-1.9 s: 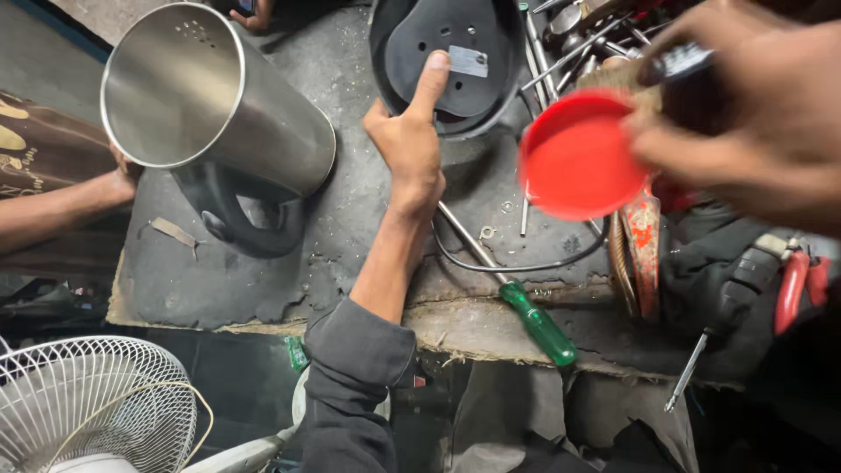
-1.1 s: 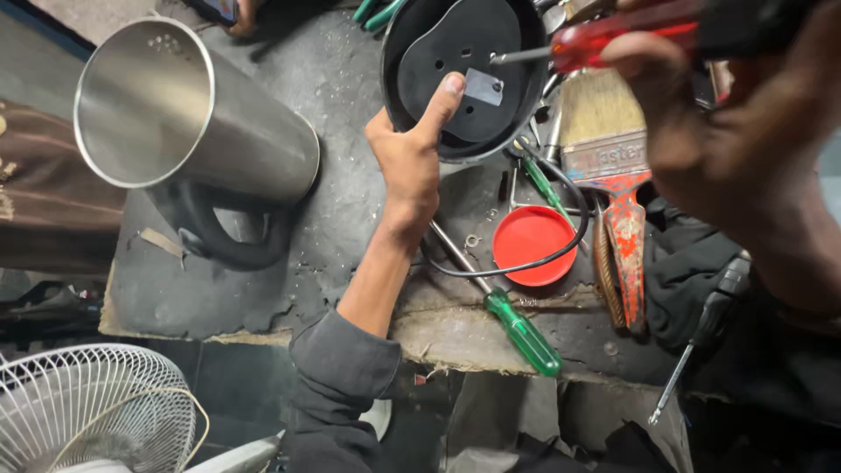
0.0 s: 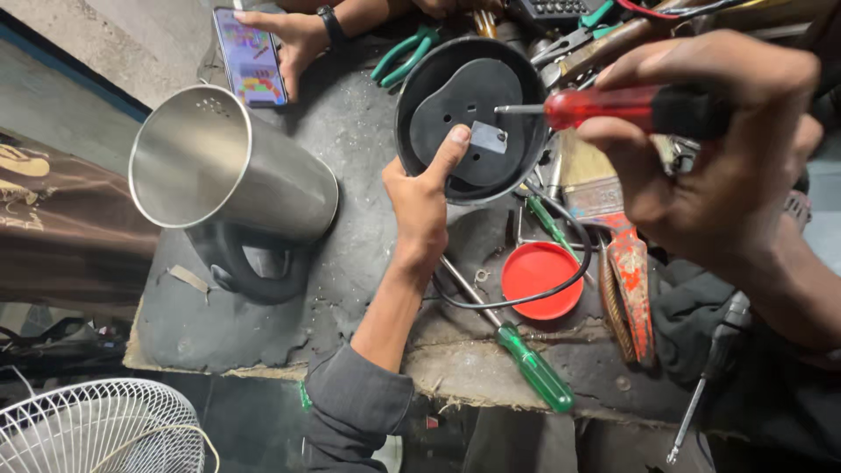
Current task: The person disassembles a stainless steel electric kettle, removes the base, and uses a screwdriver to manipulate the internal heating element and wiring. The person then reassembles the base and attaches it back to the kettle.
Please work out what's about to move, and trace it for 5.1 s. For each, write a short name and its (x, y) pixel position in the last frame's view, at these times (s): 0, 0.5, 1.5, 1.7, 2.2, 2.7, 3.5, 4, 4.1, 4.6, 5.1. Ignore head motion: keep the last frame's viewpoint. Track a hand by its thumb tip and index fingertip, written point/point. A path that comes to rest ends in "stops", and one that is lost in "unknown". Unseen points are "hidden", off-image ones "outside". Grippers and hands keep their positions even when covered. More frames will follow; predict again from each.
red-handled screwdriver: (607, 109) (612, 135) (579, 143) (580, 140) (594, 137) (607, 149) (590, 149) (592, 131) (589, 136) (585, 148) (584, 154)
round black kettle base with cord: (470, 120) (486, 127) (474, 120) (476, 120) stops
left hand: (462, 136)/(458, 126) (478, 145)/(474, 134) (464, 138)/(460, 126) (467, 140)/(461, 125) (466, 141)/(462, 130) stops
right hand: (579, 138)/(667, 67) (573, 156)/(644, 75) (570, 178)/(635, 108) (569, 173)/(634, 97) (568, 170)/(630, 93) (571, 168)/(640, 92) (569, 176)/(637, 104) (569, 175)/(631, 100) (573, 174)/(634, 103) (567, 176)/(622, 106) (577, 179)/(622, 115)

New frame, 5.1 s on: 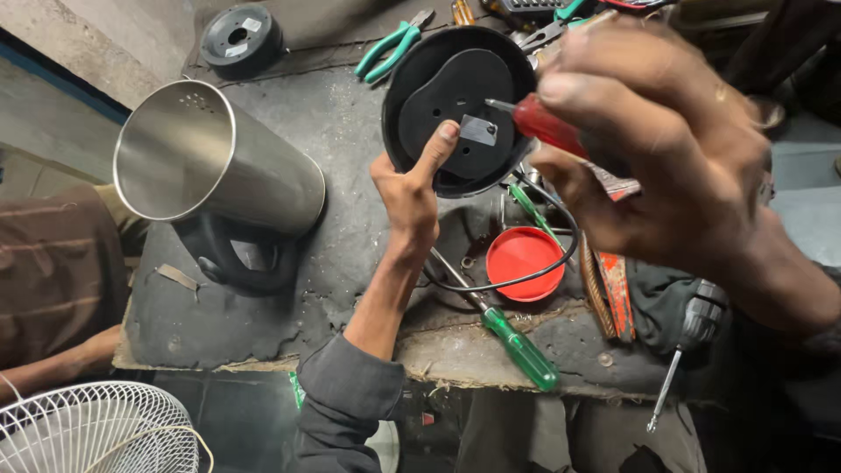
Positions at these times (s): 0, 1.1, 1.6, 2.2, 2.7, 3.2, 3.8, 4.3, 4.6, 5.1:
red-handled screwdriver: (552, 127) (549, 116) (515, 118) (592, 157) (519, 183) (588, 135) (606, 85) (600, 83) (599, 86) (580, 109)
round black kettle base with cord: (460, 112) (462, 115) (454, 112) (443, 106) (457, 112) (472, 118) (490, 121) (497, 127) (495, 124) (489, 120)
left hand: (448, 131)/(446, 122) (454, 134)/(448, 126) (446, 131)/(442, 121) (433, 124)/(431, 113) (435, 124)/(435, 111) (446, 134)/(393, 91) (487, 145)/(480, 125) (482, 144)/(481, 132) (481, 141)/(476, 118) (469, 142)/(468, 108)
right hand: (548, 154)/(582, 86) (536, 139)/(560, 66) (518, 177)/(536, 114) (568, 172)/(581, 110) (513, 201)/(507, 166) (588, 148)/(601, 113) (623, 101)/(631, 69) (614, 87)/(648, 34) (616, 84)/(668, 18) (562, 112)/(616, 56)

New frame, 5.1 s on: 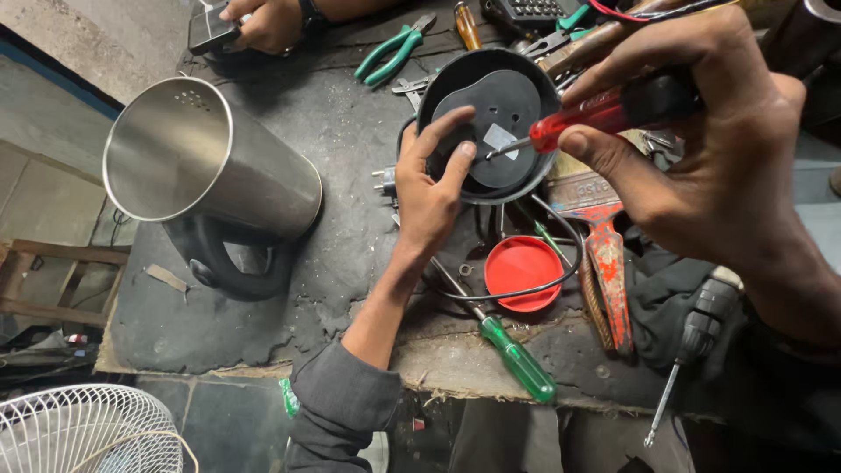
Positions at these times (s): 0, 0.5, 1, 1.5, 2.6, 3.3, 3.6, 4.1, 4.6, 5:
red-handled screwdriver: (585, 118) (539, 162) (549, 157) (547, 153) (542, 148) (536, 153) (534, 157) (539, 156) (533, 146) (545, 154)
round black kettle base with cord: (489, 126) (484, 125) (483, 121) (481, 121) (470, 113) stops
left hand: (468, 149)/(467, 114) (462, 146)/(448, 109) (460, 144)/(447, 113) (460, 142)/(452, 117) (449, 139)/(411, 91) stops
right hand: (566, 120)/(623, 66) (514, 177)/(542, 100) (523, 178)/(551, 105) (532, 178)/(555, 98) (526, 178)/(562, 94) (531, 179)/(542, 116) (531, 182)/(534, 119) (531, 172)/(551, 98) (537, 173)/(553, 108) (525, 175)/(553, 96)

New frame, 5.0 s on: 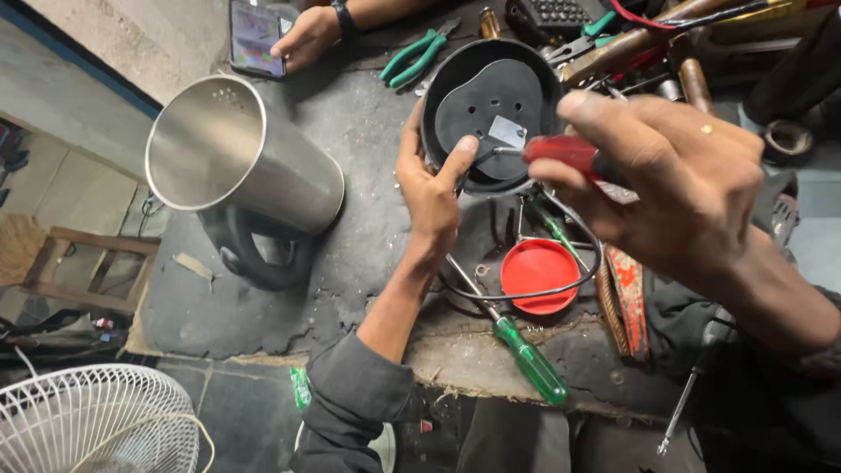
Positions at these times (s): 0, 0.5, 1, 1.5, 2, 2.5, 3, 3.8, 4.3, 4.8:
red-handled screwdriver: (565, 155) (554, 156) (539, 176) (543, 175) (542, 167) (648, 103) (632, 86) (634, 83) (621, 104) (646, 84)
round black kettle base with cord: (493, 118) (491, 117) (505, 125) (480, 118) (478, 122) (489, 119) (510, 122) (514, 128) stops
left hand: (468, 142)/(430, 96) (468, 142)/(430, 95) (470, 140)/(443, 96) (455, 134)/(415, 102) (461, 143)/(466, 104) (469, 129)/(480, 118) (498, 146)/(499, 134) (504, 152)/(501, 136) (506, 155)/(507, 137) (506, 157)/(469, 87)
right hand: (544, 175)/(574, 98) (555, 182)/(559, 123) (531, 182)/(556, 144) (530, 200)/(525, 158) (526, 192)/(525, 149) (676, 106)/(653, 90) (672, 105)/(730, 23) (648, 100)/(713, 35) (601, 112)/(673, 46) (646, 85)/(726, 27)

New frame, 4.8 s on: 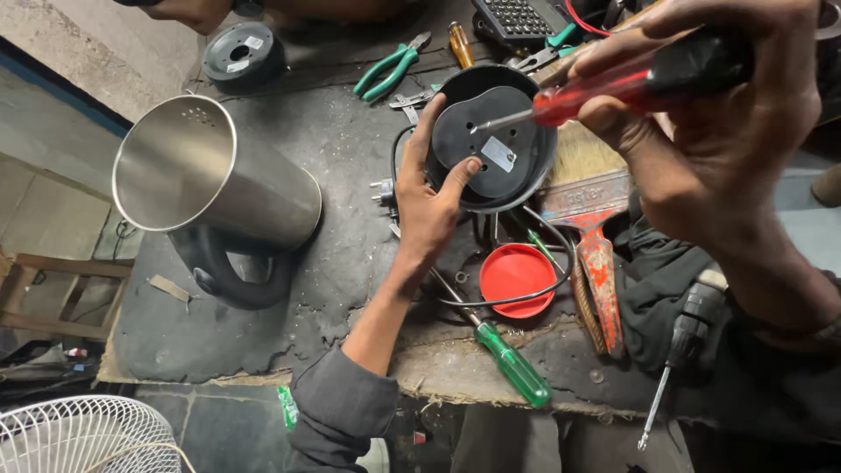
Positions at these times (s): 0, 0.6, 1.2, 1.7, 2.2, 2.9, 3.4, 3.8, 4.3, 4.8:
red-handled screwdriver: (598, 92) (571, 114) (562, 123) (567, 130) (546, 122) (547, 121) (556, 125) (536, 127) (547, 117) (553, 123)
left hand: (478, 165)/(438, 98) (483, 169)/(445, 101) (484, 170)/(454, 105) (478, 170)/(462, 124) (469, 165)/(451, 124) (467, 166)/(449, 125) (468, 167)/(452, 130) stops
right hand: (599, 93)/(664, 39) (543, 119)/(608, 50) (533, 136)/(588, 77) (546, 142)/(589, 68) (546, 142)/(578, 63) (537, 144)/(579, 63) (535, 143)/(585, 64) (533, 144)/(579, 68) (534, 137)/(578, 57) (540, 134)/(578, 63)

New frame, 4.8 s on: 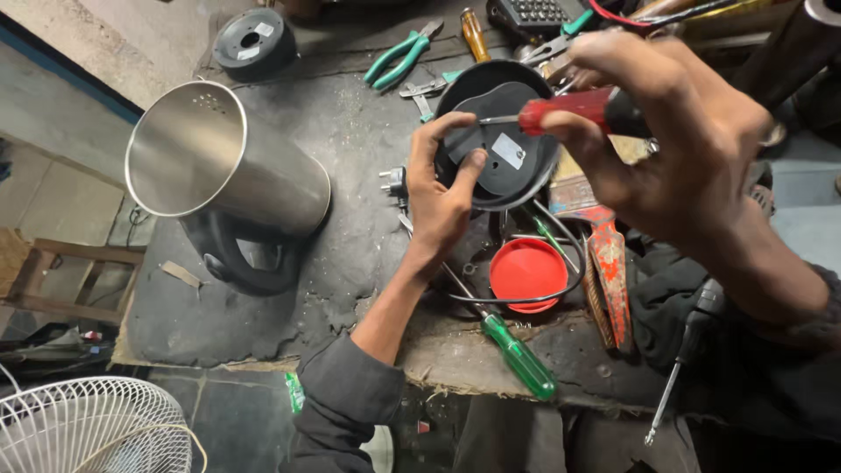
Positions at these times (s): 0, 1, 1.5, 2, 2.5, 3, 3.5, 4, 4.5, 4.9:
red-handled screwdriver: (568, 112) (560, 107) (572, 128) (569, 106) (571, 80) (510, 131) stops
round black kettle base with cord: (495, 134) (493, 134) (505, 139) (475, 130) (479, 140) stops
stainless steel kettle: (230, 180) (230, 180) (230, 180) (230, 180) (230, 180) (230, 180) (230, 180) (234, 176) (198, 194) (311, 222)
left hand: (478, 155)/(466, 121) (476, 154)/(465, 124) (483, 156)/(474, 136) (458, 142)/(449, 127) (417, 130)/(402, 100) (582, 353)/(569, 353) (662, 469)/(705, 450) (262, 224)/(177, 236) (148, 259)/(177, 249) (242, 269)/(274, 261)
right hand: (554, 123)/(596, 49) (550, 124)/(598, 48) (541, 136)/(598, 52) (573, 122)/(616, 75) (590, 116)/(605, 96) (517, 171)/(510, 148) (527, 176)/(510, 147) (525, 178)/(508, 146) (525, 180)/(507, 150) (520, 179)/(509, 159)

